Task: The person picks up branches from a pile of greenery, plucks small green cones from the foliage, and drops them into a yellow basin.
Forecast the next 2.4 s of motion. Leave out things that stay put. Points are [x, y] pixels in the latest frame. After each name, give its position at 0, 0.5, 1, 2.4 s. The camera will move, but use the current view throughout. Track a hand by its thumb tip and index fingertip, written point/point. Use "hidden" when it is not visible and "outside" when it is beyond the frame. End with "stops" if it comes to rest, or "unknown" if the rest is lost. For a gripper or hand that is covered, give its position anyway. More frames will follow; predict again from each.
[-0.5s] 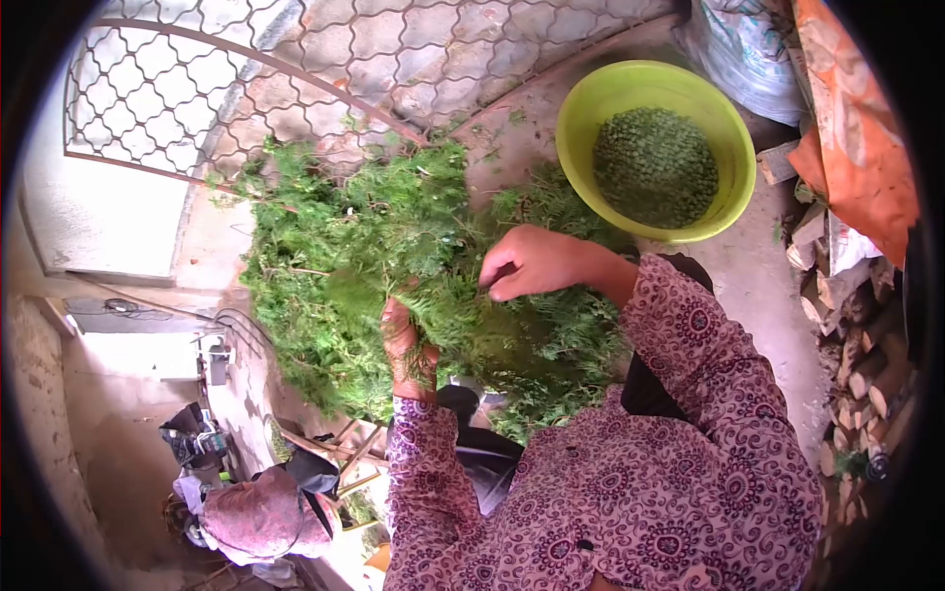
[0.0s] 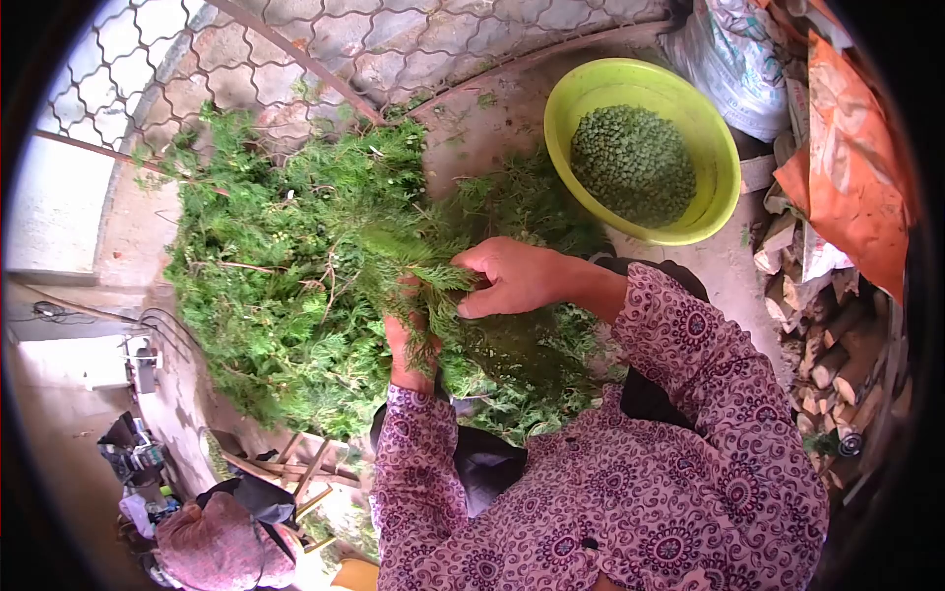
green conifer branch: [413, 275] [382, 276] [404, 252] [317, 353]
left hand: [407, 279]/[417, 269] [394, 294]/[383, 278] [382, 280]/[398, 287] [281, 322]/[288, 304]
right hand: [469, 311]/[459, 295] [421, 300]/[417, 295] [445, 275]/[439, 251] [472, 195]/[458, 189]

